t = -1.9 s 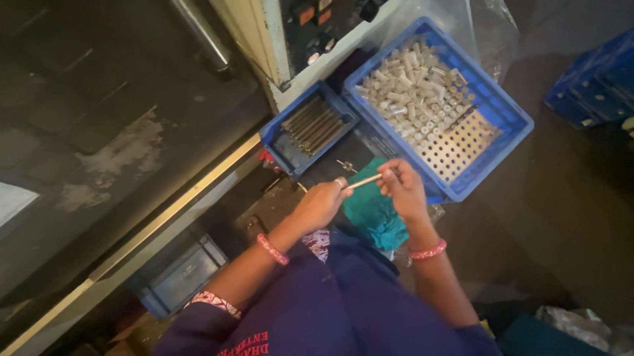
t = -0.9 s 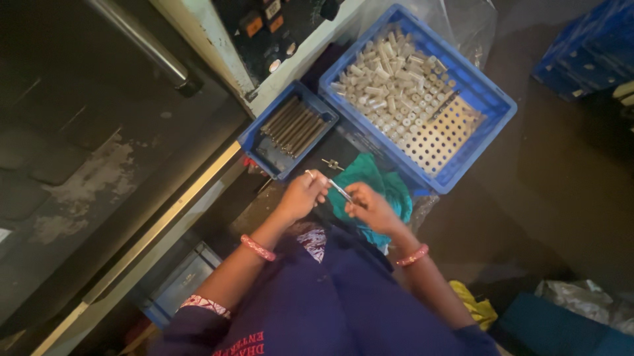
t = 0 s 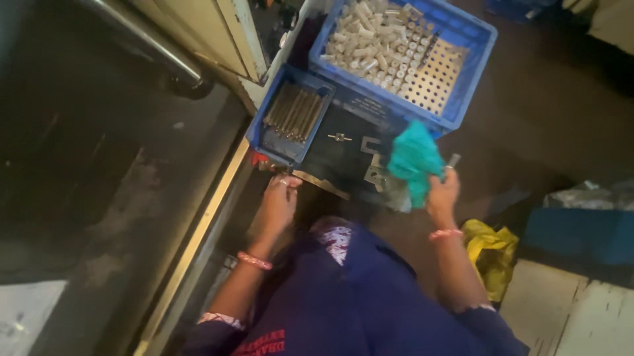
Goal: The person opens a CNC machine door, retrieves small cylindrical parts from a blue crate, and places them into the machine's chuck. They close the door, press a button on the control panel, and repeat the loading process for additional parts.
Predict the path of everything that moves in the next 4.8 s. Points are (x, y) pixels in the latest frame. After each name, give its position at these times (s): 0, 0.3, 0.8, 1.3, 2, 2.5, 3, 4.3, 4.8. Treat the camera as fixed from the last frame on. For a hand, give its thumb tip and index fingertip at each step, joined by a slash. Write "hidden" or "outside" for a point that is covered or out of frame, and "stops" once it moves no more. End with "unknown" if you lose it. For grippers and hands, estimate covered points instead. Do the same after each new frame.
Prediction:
shiny machined metal rod: (452, 164) (517, 205) (514, 112) (466, 107) (409, 155) (384, 162) (370, 174) (395, 175) (415, 180)
teal cloth: (415, 161) (474, 191) (474, 112) (448, 105) (454, 109) stops
small U-shaped snap gauge: (374, 176) (374, 176) (374, 176) (374, 176) (379, 175) (378, 168) (371, 174) (398, 177) (411, 169)
left hand: (296, 187)/(298, 181) (316, 194)/(317, 190) (321, 187)/(324, 184) (368, 182)/(369, 175) (378, 174)/(374, 172) (369, 148)/(376, 157) (364, 150)/(371, 164) (399, 149)/(399, 164) (412, 149)/(407, 156)
right hand: (429, 173)/(437, 166) (485, 204)/(492, 201) (484, 127)/(499, 113) (450, 118)/(471, 94) (417, 164)/(417, 156) (396, 168)/(399, 160) (384, 179)/(386, 176) (407, 181)/(410, 179) (416, 179)/(423, 177)

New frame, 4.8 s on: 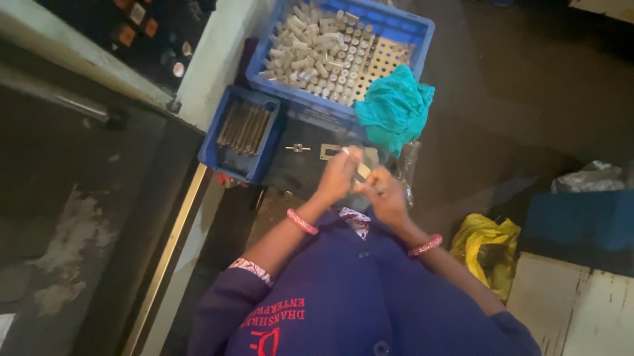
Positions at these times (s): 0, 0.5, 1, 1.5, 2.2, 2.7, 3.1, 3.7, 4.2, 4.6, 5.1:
shiny machined metal rod: (363, 184) (406, 188) (406, 189) (346, 175) (309, 187) (315, 182) (321, 182) (320, 180) (320, 178) (317, 186) (321, 186)
small U-shaped snap gauge: (361, 172) (346, 189) stops
small U-shaped snap gauge: (342, 167) (342, 167) (342, 165) (334, 173) (310, 185) (320, 181) (321, 179) (319, 178) (320, 169) (321, 173) (321, 175)
left hand: (357, 153)/(357, 159) (338, 165)/(337, 161) (343, 160)/(345, 162) (326, 158)/(332, 165) (303, 162)/(311, 174) (310, 159)/(320, 172) (315, 166)/(322, 171) (313, 161)/(319, 174) (303, 152)/(310, 169) (312, 159)/(317, 175) (315, 158)/(320, 174)
right hand: (363, 183)/(370, 180) (398, 191)/(404, 186) (406, 195)/(403, 190) (346, 180)/(346, 179) (315, 190)/(315, 190) (321, 185)/(316, 176) (322, 183)/(316, 174) (324, 181)/(318, 169) (326, 181)/(327, 181) (323, 189)/(327, 192) (327, 190)/(328, 191)

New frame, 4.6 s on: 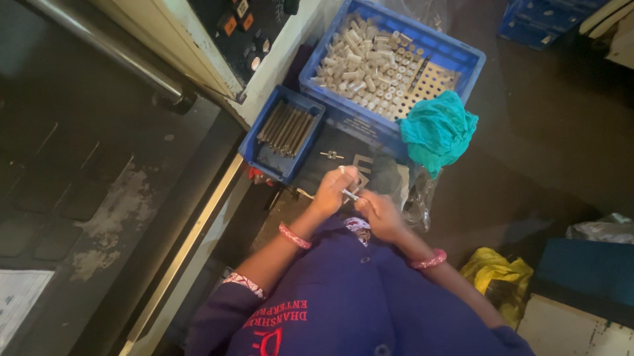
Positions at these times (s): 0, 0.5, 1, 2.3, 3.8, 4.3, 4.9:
shiny machined metal rod: (353, 196) (357, 197) (356, 195) (360, 194) (379, 198) (417, 209) (408, 219)
small U-shaped snap gauge: (358, 184) (358, 186) (358, 184) (360, 183) (375, 189) (355, 181) (360, 178)
left hand: (351, 169)/(353, 185) (355, 168)/(356, 184) (346, 176)/(355, 187) (352, 166)/(356, 185) (373, 170)/(374, 186) (374, 185)/(372, 194) (373, 214)/(363, 189)
right hand: (359, 200)/(361, 203) (363, 201)/(363, 202) (359, 195)/(355, 192) (367, 199)/(370, 203) (372, 203)/(375, 200) (404, 204)/(410, 218) (409, 224)/(410, 217)

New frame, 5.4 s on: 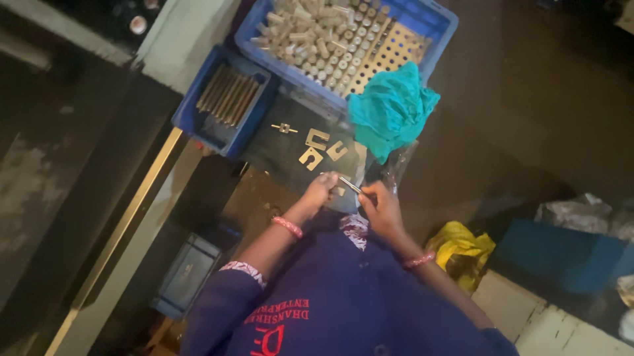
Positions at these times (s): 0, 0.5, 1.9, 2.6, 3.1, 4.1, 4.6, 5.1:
shiny machined metal rod: (353, 187) (347, 182) (351, 176) (366, 174) (375, 208) (340, 150) (296, 145) (291, 154)
small U-shaped snap gauge: (337, 188) (325, 170) (341, 172) (309, 166) hidden hidden hidden hidden
large square-jawed snap gauge: (317, 138) (317, 138) (317, 138) (317, 138) (317, 138) (315, 136) (279, 138) (278, 153)
left hand: (336, 173)/(342, 179) (316, 154)/(323, 166) (340, 149)/(350, 161) (312, 159)/(308, 163) (316, 150)/(317, 135) (308, 117)/(314, 125) (272, 111)/(284, 121) (276, 120)/(287, 133)
right hand: (361, 196)/(365, 192) (361, 190)/(360, 180) (351, 179)/(356, 179) (354, 178)/(363, 187) (366, 208)/(372, 210) (338, 156)/(343, 146) (296, 152)/(299, 138) (296, 161)/(304, 154)

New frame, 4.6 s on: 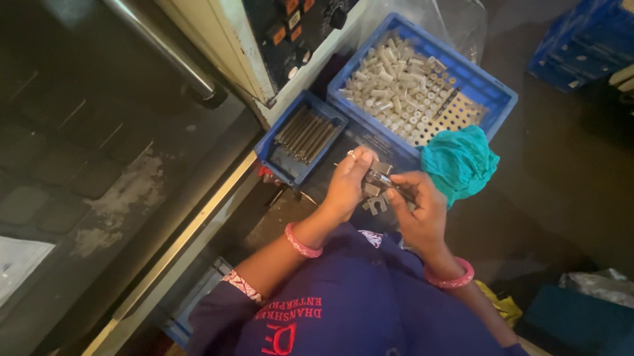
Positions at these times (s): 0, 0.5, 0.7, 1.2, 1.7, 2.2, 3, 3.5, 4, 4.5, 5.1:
shiny machined metal rod: (391, 185) (384, 192) (382, 200) (392, 208) (454, 216) (471, 219) (446, 116) hidden hidden hidden hidden
large square-jawed snap gauge: (376, 177) (379, 190) (385, 197) (398, 206) (367, 179) (368, 198) stops
left hand: (368, 153)/(375, 163) (376, 161)/(381, 173) (384, 168)/(389, 183) (399, 177)/(401, 192) (364, 171)/(364, 171) (368, 193)/(367, 184) (313, 232)/(316, 227) (311, 215)/(315, 212) (277, 199)/(282, 194) (245, 202)/(250, 197) (294, 189)/(279, 180)
right hand: (390, 191)/(395, 179) (388, 199)/(396, 194) (391, 208)/(403, 205) (401, 217)/(406, 217) (445, 226)/(452, 218) (455, 219)/(463, 209) (453, 109)/(456, 103) (416, 123)/(434, 91) (314, 149)/(308, 134) (320, 138)/(317, 134) (305, 182)/(304, 170)

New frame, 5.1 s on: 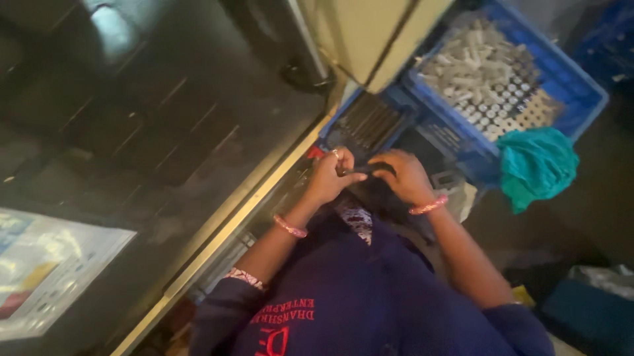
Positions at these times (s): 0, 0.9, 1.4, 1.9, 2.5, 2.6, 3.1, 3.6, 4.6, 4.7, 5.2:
dark unmachined metal rod: (365, 168) (456, 152) hidden hidden (393, 180) (393, 180) (393, 180) hidden hidden hidden hidden
left hand: (363, 179)/(348, 168) (350, 157)/(333, 160) (334, 158)/(334, 157) (330, 162)/(330, 160) (343, 153)/(347, 152) (347, 151)/(347, 152) (353, 145)/(351, 149) (298, 172)/(305, 173) (197, 320)/(180, 327) (226, 290)/(208, 290) (274, 218)/(272, 209)
right hand: (376, 173)/(375, 161) (473, 152)/(472, 150) (419, 149)/(417, 145) (409, 152)/(402, 146) (403, 198)/(397, 186) (410, 200)/(405, 189) (425, 217)/(421, 208) (375, 180)/(370, 173) (327, 152)/(321, 129) (327, 152)/(322, 130) (335, 141)/(333, 130)

